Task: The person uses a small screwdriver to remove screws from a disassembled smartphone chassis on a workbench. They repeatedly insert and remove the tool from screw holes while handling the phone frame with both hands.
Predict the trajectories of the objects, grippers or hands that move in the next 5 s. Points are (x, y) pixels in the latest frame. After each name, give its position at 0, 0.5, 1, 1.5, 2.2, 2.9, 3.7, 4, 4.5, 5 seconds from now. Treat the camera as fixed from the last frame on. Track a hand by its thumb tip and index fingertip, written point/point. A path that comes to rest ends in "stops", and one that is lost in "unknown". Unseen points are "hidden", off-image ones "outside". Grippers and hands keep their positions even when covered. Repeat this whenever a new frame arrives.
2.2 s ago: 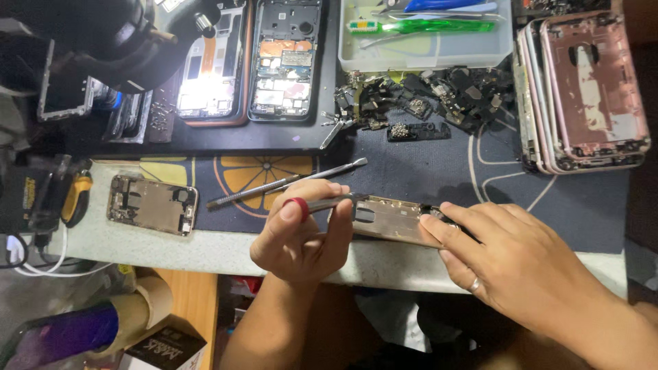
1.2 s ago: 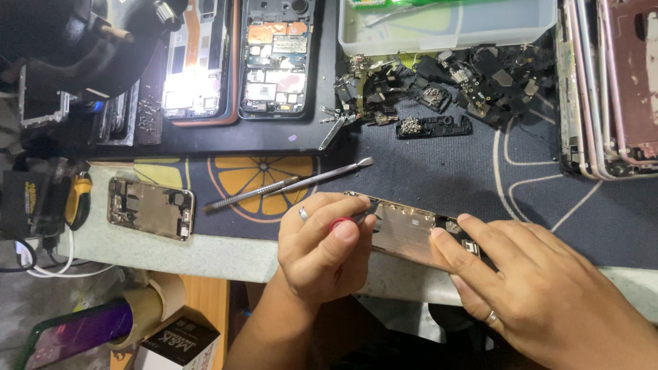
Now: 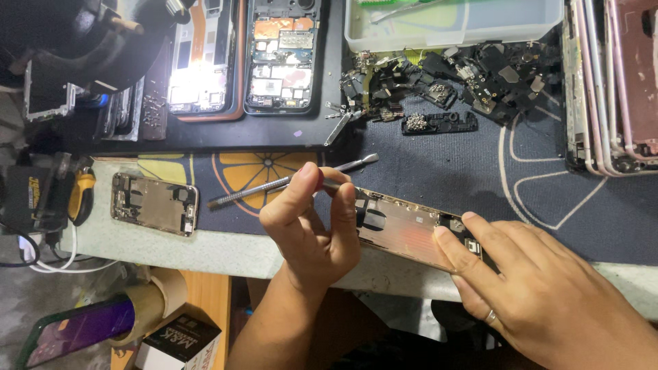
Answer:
gold phone chassis: (413, 231) (415, 231) (413, 232) (419, 240) (403, 236) (408, 237) (404, 236) (404, 240) (403, 240) (411, 251)
small screwdriver with red cap: (331, 186) (330, 183) (331, 185) (323, 191) (318, 196) (376, 266) (319, 200) (344, 232) (324, 183) (300, 227)
left hand: (346, 186)/(306, 175) (346, 183)/(309, 171) (347, 187)/(310, 178) (338, 192)/(288, 191) (333, 200)/(280, 195) (380, 281)/(372, 291) (335, 201)/(289, 194) (353, 222)/(331, 232) (325, 181)/(282, 158) (314, 225)/(253, 230)
right hand: (460, 288)/(449, 233) (459, 288)/(446, 232) (462, 287)/(445, 232) (444, 295)/(445, 230) (394, 220)/(384, 203) (394, 219)/(384, 199) (394, 223)/(394, 206) (395, 226)/(382, 203) (395, 223)/(382, 204) (401, 225)/(390, 216)

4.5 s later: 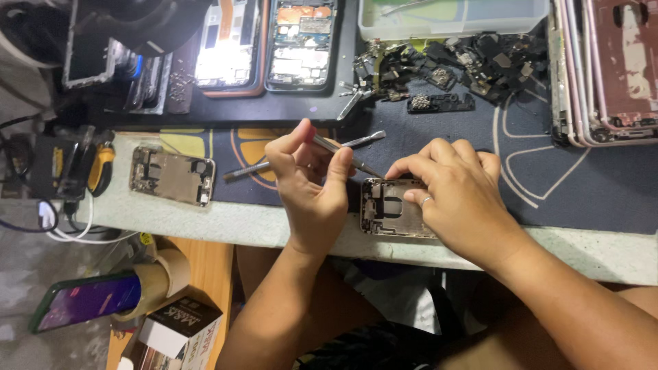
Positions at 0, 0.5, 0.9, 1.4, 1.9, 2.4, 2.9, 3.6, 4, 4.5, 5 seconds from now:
gold phone chassis: (413, 211) (421, 220) (438, 175) (421, 168) (416, 168) (435, 169) (434, 171) (433, 168) (429, 173) (429, 173) (426, 166)
small screwdriver with red cap: (343, 154) (328, 183) (312, 175) (347, 135) (358, 141) (330, 141) (322, 161) (321, 160) (319, 166) (324, 164) (322, 155)
left hand: (344, 154)/(307, 128) (338, 185)/(288, 180) (314, 179)/(244, 177) (350, 151)/(295, 122) (365, 150)/(316, 123) (333, 150)/(277, 132) (331, 168)/(279, 156) (334, 167)/(284, 155) (335, 167)/(288, 161) (343, 166)/(297, 155) (333, 157)/(282, 151)
right hand: (406, 196)/(394, 179) (411, 197)/(402, 190) (472, 186)/(443, 155) (451, 190)/(431, 168) (454, 191)/(430, 165) (442, 164)/(432, 142) (424, 211)/(413, 201) (426, 221)/(412, 195) (422, 162)/(417, 156) (403, 90)/(413, 84) (431, 212)/(419, 145)

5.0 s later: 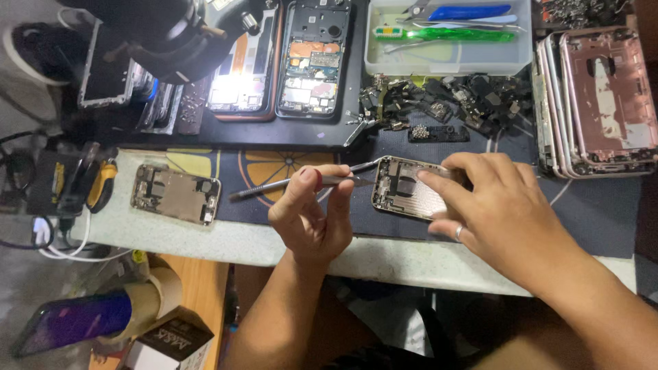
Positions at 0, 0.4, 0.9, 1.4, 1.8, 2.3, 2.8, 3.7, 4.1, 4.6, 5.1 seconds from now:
gold phone chassis: (428, 193) (431, 213) (427, 211) (432, 209) (434, 210) (435, 207) (435, 207) (430, 245) (418, 217) (408, 252) (413, 248)
small screwdriver with red cap: (337, 181) (341, 183) (361, 177) (366, 189) (371, 189) (374, 190) (378, 192) (368, 182) (371, 181) (343, 185) (357, 198)
left hand: (345, 183)/(304, 177) (346, 188)/(307, 180) (369, 185)/(343, 162) (371, 196)/(357, 171) (377, 197)/(362, 173) (380, 197)/(363, 172) (384, 200)/(367, 175) (374, 188)/(357, 162) (379, 184)/(363, 162) (344, 192)/(303, 181) (355, 207)/(324, 199)
right hand: (431, 235)/(420, 174) (432, 250)/(429, 195) (432, 257)/(432, 204) (437, 249)/(435, 199) (435, 258)/(437, 203) (439, 249)/(437, 198) (439, 246)/(436, 199) (466, 244)/(440, 223) (452, 241)/(428, 218) (438, 269)/(435, 249) (443, 265)/(442, 245)

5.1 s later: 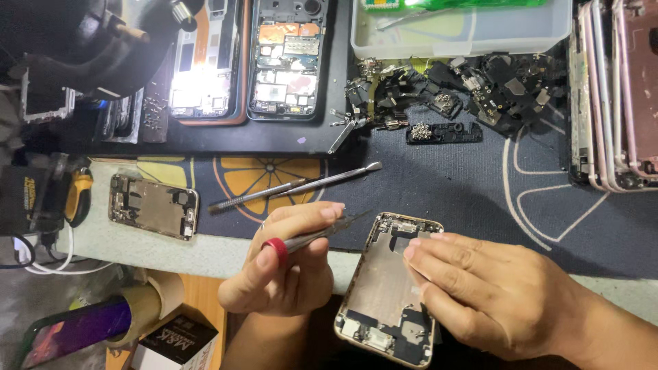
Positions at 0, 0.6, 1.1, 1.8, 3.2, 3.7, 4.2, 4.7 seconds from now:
gold phone chassis: (391, 288) (390, 284) (397, 243) (445, 209) (442, 209) (435, 212) (437, 210) (448, 207)
small screwdriver with red cap: (314, 236) (333, 228) (330, 226) (333, 212) (344, 201) (351, 194) (382, 185) hidden
left hand: (318, 240)/(262, 250) (335, 230)/(295, 224) (335, 227)/(296, 218) (336, 216)/(297, 199) (346, 206)/(309, 183) (352, 198)/(329, 175) (380, 184)/(382, 161) (418, 175)/(448, 150)
right hand: (432, 299)/(429, 282) (421, 314)/(415, 298) (436, 273)/(414, 263) (468, 215)/(458, 176) (473, 222)/(451, 176) (477, 233)/(446, 182) (484, 230)/(448, 183) (492, 229)/(449, 178)

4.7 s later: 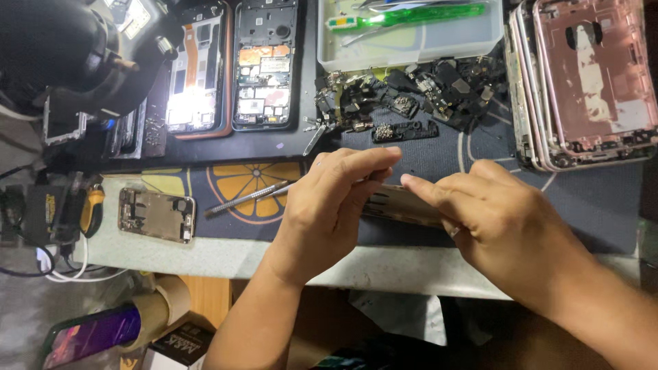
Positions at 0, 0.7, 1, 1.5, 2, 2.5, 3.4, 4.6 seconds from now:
gold phone chassis: (411, 206) (413, 208) (415, 209) (413, 205) (413, 205) (414, 205) (409, 206) (391, 212)
small screwdriver with red cap: hidden hidden hidden (351, 187) (348, 184) (350, 183) (346, 173) (307, 184)
left hand: (374, 177)/(389, 153) (365, 182)/(373, 156) (370, 180)/(370, 158) (373, 182)/(363, 155) (374, 181)/(362, 149) (363, 186)/(356, 152) (357, 179)/(348, 144) (299, 180)/(261, 145)
right hand: (455, 223)/(407, 178) (456, 229)/(412, 179) (445, 225)/(412, 180) (442, 222)/(409, 180) (444, 225)/(410, 181) (445, 223)/(410, 181) (445, 223)/(412, 178) (380, 224)/(379, 204)

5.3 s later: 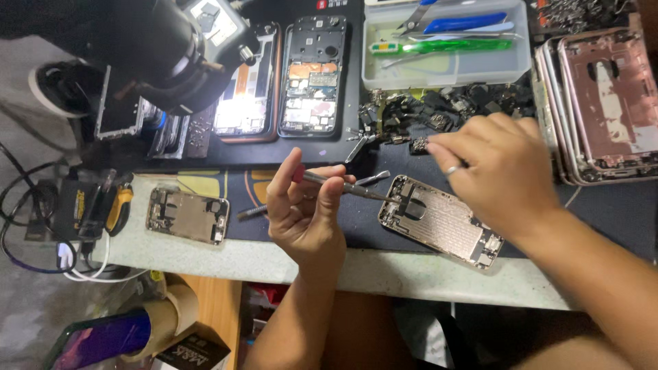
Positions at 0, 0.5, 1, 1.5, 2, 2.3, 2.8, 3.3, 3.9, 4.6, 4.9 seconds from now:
gold phone chassis: (440, 222) (434, 218) (453, 222) (457, 223) (452, 224) (449, 225) (449, 225) (447, 225) (447, 226) (451, 232) (455, 233)
small screwdriver with red cap: (341, 185) (354, 199) (374, 209) (412, 201) (428, 192) (430, 191) (430, 191) (430, 190) (432, 190) (457, 178) (465, 188)
left hand: (335, 184)/(297, 154) (361, 201)/(322, 183) (377, 208)/(351, 190) (417, 206)/(403, 179) (431, 198)/(428, 171) (435, 197)/(427, 171) (436, 195)/(430, 172) (435, 193)/(429, 169) (437, 194)/(434, 171) (445, 189)/(460, 165) (449, 194)/(464, 172)
right hand: (432, 156)/(436, 147) (456, 257)/(478, 202) (466, 254)/(472, 208) (478, 267)/(459, 194) (475, 273)/(455, 200) (476, 273)/(455, 200) (474, 272)/(449, 201) (481, 274)/(455, 201) (482, 265)/(455, 205) (491, 270)/(456, 204) (490, 266)/(462, 203)

